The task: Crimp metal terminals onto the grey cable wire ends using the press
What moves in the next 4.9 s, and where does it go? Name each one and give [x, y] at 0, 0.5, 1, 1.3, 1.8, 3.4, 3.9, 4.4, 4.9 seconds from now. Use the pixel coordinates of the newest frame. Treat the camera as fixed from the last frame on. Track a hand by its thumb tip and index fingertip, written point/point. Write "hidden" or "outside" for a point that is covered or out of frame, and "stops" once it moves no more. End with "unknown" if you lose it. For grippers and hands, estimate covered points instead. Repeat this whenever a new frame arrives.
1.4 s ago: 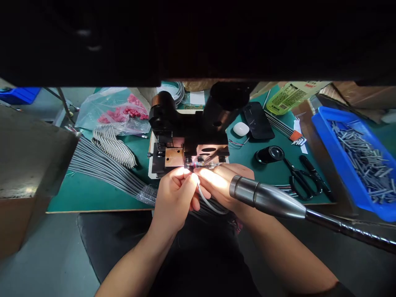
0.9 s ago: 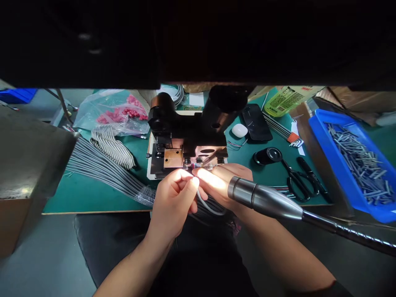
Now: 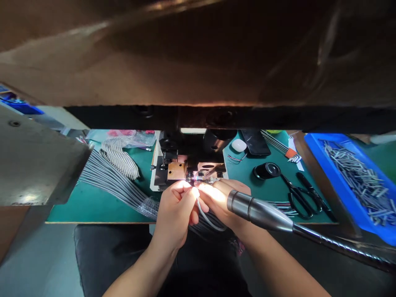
grey cable: [201, 210] [203, 210] [201, 209] [202, 210] [202, 210] [214, 217] [233, 226] [257, 238] [288, 252]
pink connector: hidden hidden hidden hidden hidden hidden hidden [145, 152] [189, 198]
left hand: [197, 190]/[198, 201] [200, 189]/[202, 201] [198, 187]/[198, 200] [198, 188]/[200, 199] [197, 188]/[199, 202] [201, 232]/[197, 239] [148, 136]/[145, 137] [143, 156]/[144, 155] [183, 207]/[180, 209]
right hand: [199, 189]/[203, 197] [201, 189]/[209, 201] [201, 188]/[205, 197] [206, 195]/[205, 199] [217, 210]/[204, 206] [229, 241]/[227, 245] unknown

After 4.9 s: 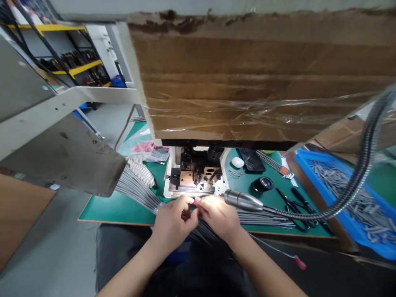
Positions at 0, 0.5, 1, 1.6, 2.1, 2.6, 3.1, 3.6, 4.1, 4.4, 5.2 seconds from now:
bundle of grey cables: [157, 206] [157, 206] [157, 206] [166, 214] [162, 213] stops
grey cable: hidden hidden hidden hidden hidden hidden hidden [303, 245] [206, 219] [201, 204] [202, 203]
pink connector: [197, 200] [198, 191] [204, 193] hidden hidden hidden hidden hidden hidden hidden hidden
left hand: [193, 208]/[190, 210] [190, 208]/[191, 206] [191, 210]/[193, 210] [224, 218]/[228, 211] [223, 222]/[231, 211] [231, 222]/[232, 213] [233, 222]/[234, 213] [239, 232]/[239, 230] [203, 216]/[204, 223] [197, 206]/[198, 209] [200, 204]/[200, 208]
right hand: [199, 205]/[194, 201] [205, 189]/[205, 193] [206, 195]/[210, 198] [230, 270]/[232, 243] [233, 249]/[235, 238] [222, 264]/[216, 267] [237, 246]/[230, 239] [294, 239]/[279, 234] [203, 227]/[209, 238] [194, 213]/[203, 223] [200, 211]/[206, 222]

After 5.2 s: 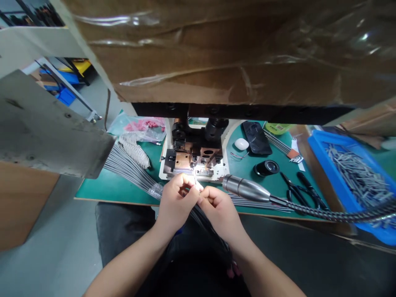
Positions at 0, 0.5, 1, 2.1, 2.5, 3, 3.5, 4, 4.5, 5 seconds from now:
grey cable: [198, 186] [196, 182] [197, 183] [205, 199] [204, 197] stops
left hand: [196, 188]/[195, 192] [196, 187]/[195, 193] [197, 182]/[194, 192] [197, 181]/[196, 189] [199, 181]/[199, 188] [199, 179]/[199, 187] stops
right hand: [195, 195]/[202, 205] [195, 182]/[202, 191] [199, 178]/[200, 186] [199, 174]/[207, 190] [201, 168]/[210, 191] [201, 176]/[211, 188] [202, 180]/[198, 181] [202, 177]/[205, 187] [203, 177]/[206, 190] [204, 181]/[206, 190]

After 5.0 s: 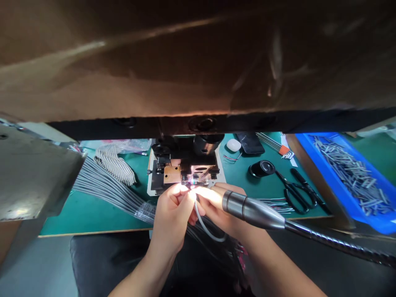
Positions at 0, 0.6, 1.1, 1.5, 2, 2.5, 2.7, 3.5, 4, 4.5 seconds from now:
pink connector: [190, 177] [190, 177] [190, 177] [197, 189] hidden hidden hidden hidden hidden hidden
pink connector: hidden hidden hidden hidden hidden [140, 150] [156, 195] [191, 187] hidden hidden
left hand: [194, 192]/[196, 203] [195, 191]/[196, 202] [194, 192]/[195, 204] [196, 210]/[197, 222] [137, 147]/[141, 148] [139, 151]/[142, 151] [153, 193]/[160, 185] [177, 208]/[184, 204] [193, 213]/[196, 209] [223, 208]/[219, 210]
right hand: [199, 196]/[201, 206] [199, 196]/[197, 201] [199, 196]/[201, 206] [207, 239]/[211, 246] unknown

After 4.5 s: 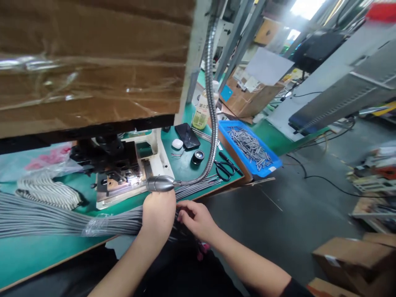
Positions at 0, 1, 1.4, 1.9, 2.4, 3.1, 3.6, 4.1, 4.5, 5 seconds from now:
grey cable: hidden hidden [186, 202] [186, 210] [142, 217] [132, 205] [134, 193] [140, 209] stops
left hand: [170, 194]/[169, 197] [172, 198]/[175, 198] [175, 196]/[177, 198] [166, 219]/[172, 215] [141, 216]/[138, 218] [130, 202]/[126, 210] [134, 201]/[135, 208] [137, 189]/[137, 198] [138, 191]/[137, 201] [138, 187]/[139, 197]
right hand: [182, 212]/[174, 207] [183, 206]/[176, 199] [190, 195]/[185, 192] [181, 220]/[186, 238] [145, 230]/[145, 244] [135, 221]/[147, 230] [133, 193]/[138, 205] unknown

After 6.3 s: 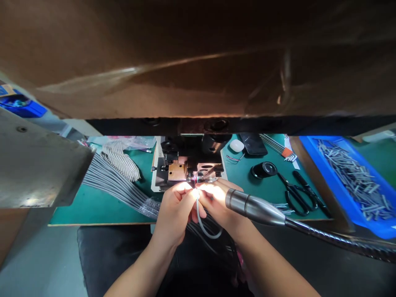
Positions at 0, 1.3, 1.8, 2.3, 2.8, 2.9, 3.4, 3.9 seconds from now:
right hand: [196, 191]/[197, 192] [198, 191]/[198, 192] [197, 191]/[196, 192] [197, 190]/[204, 201] [213, 211]/[202, 201] [215, 216]/[204, 206] [219, 220]/[206, 209] [204, 202]/[196, 193]

